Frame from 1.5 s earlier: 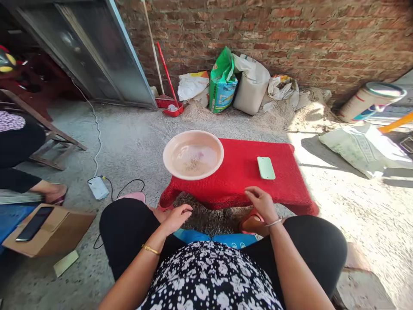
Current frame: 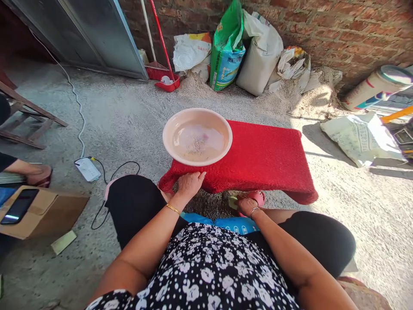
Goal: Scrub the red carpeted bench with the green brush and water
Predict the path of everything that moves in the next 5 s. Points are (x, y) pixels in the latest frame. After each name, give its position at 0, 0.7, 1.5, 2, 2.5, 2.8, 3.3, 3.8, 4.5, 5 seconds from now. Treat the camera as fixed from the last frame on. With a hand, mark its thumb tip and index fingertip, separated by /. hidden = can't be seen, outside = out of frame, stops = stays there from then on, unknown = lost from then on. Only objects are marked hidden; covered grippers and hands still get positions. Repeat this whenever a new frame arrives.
green scrub brush: (234, 202) (231, 205) (236, 197) (241, 194) (241, 189) (245, 193) (245, 200) (248, 200) (253, 199) hidden
left hand: (204, 173)/(197, 180) (204, 173)/(198, 180) (203, 132)/(200, 138) (250, 175)/(249, 177) (204, 131)/(203, 140) (253, 170)/(251, 176) (197, 129)/(196, 128) (244, 161)/(246, 166) (222, 185)/(226, 187) (215, 190)/(219, 189)
right hand: (239, 206)/(238, 206) (239, 202)/(234, 202) (241, 196)/(239, 195) (245, 194)/(245, 194) (248, 192)/(242, 188) (251, 193)/(248, 194) (251, 196)/(246, 194) unknown

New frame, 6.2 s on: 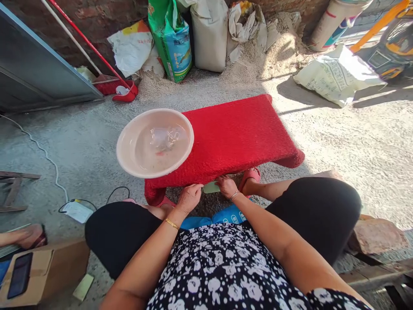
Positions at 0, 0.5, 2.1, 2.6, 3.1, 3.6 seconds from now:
green scrub brush: (212, 187) (218, 183) (164, 138) (160, 140) (219, 192) (220, 196)
left hand: (199, 189)/(205, 187) (199, 189)/(205, 187) (187, 200)/(189, 197) (188, 197)/(188, 194) (206, 199)/(208, 195) (211, 198)/(210, 199)
right hand: (219, 184)/(217, 183) (223, 182)/(221, 180) (166, 150)/(163, 135) (154, 145)/(156, 130) (219, 189)/(217, 184) (219, 191)/(220, 193)

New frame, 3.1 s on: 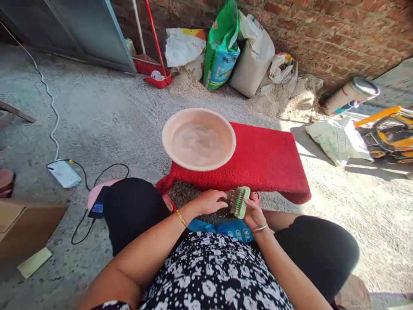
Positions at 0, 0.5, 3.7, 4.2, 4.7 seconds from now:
green scrub brush: (240, 202) (231, 207) hidden hidden (231, 203)
left hand: (227, 205)/(227, 202) (225, 206)/(222, 207) (222, 187)/(231, 183) (221, 187)/(231, 183) (230, 186)/(237, 182)
right hand: (242, 200)/(238, 195) (231, 201)/(231, 204) unknown

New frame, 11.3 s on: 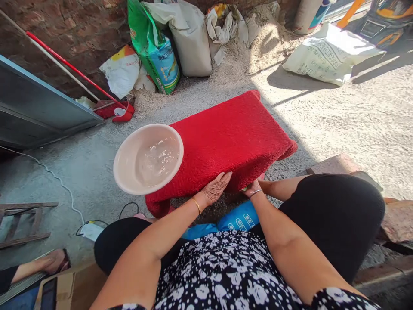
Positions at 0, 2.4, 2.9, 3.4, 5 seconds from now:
green scrub brush: hidden hidden hidden (222, 195) (239, 139)
left hand: (220, 192)/(233, 185) (215, 197)/(218, 192) (207, 206)/(209, 205) (204, 206)/(206, 207) (208, 186)/(204, 170)

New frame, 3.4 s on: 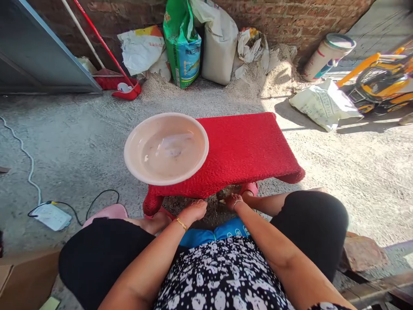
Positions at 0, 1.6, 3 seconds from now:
green scrub brush: (223, 201) (257, 152) (254, 147)
left hand: (204, 209)/(205, 210) (218, 189)/(218, 172) (148, 164)/(149, 157)
right hand: (219, 204)/(220, 202) (251, 156)/(256, 149) (251, 154)/(257, 148)

